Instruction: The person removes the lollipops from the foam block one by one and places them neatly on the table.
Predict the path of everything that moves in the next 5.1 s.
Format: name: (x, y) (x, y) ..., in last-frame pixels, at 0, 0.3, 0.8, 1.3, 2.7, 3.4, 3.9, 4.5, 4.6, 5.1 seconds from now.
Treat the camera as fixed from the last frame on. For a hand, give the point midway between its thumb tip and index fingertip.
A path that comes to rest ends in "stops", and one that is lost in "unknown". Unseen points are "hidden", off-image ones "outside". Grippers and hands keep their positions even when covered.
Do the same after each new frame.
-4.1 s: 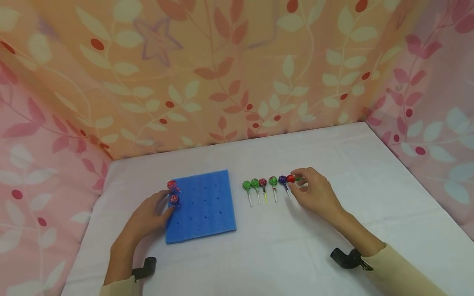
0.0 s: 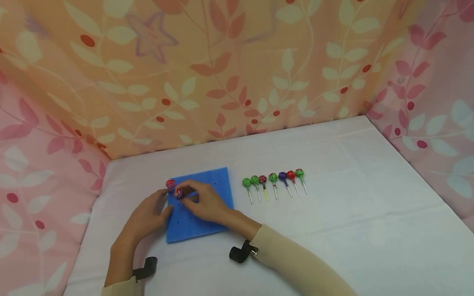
purple lollipop: (179, 193) (191, 190) (208, 192) (222, 187) (283, 176) (304, 172) (307, 169) stops
right hand: (176, 196) (188, 194) (206, 195) (222, 192) (283, 180) (305, 174) (309, 172) stops

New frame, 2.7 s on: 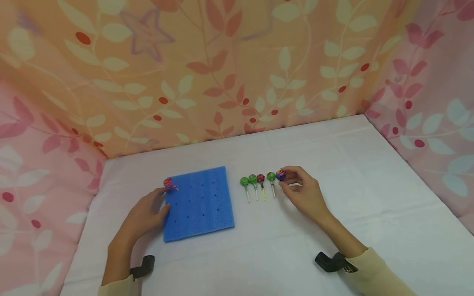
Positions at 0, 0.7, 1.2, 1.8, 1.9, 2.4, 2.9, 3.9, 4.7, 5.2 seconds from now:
purple lollipop: (281, 175) (302, 171) (305, 168) stops
right hand: (280, 179) (303, 174) (306, 171) (309, 172) (309, 173) (309, 173) (305, 171) (258, 178) (212, 187) (188, 188)

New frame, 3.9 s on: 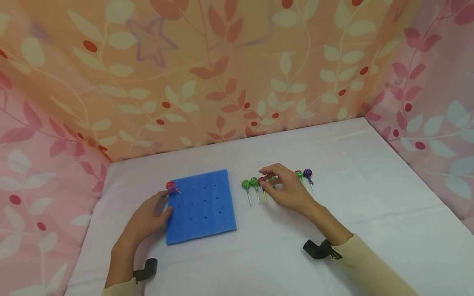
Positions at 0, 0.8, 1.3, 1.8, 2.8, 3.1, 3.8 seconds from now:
pink lollipop: (171, 186) (171, 186) (171, 186) (171, 186) (172, 186) (176, 183) (194, 180)
right hand: (259, 180) (214, 189) (190, 190) (174, 187) (170, 186) (174, 186) (192, 183)

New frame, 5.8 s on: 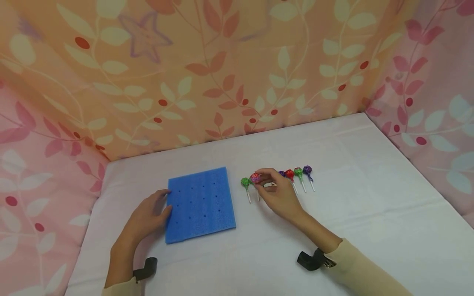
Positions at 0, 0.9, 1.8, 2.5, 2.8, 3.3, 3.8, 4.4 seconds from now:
pink lollipop: (256, 178) (285, 176) (314, 170) stops
right hand: (254, 181) (285, 180) (313, 173) (318, 171) (318, 170) (317, 169) (320, 167) (327, 169)

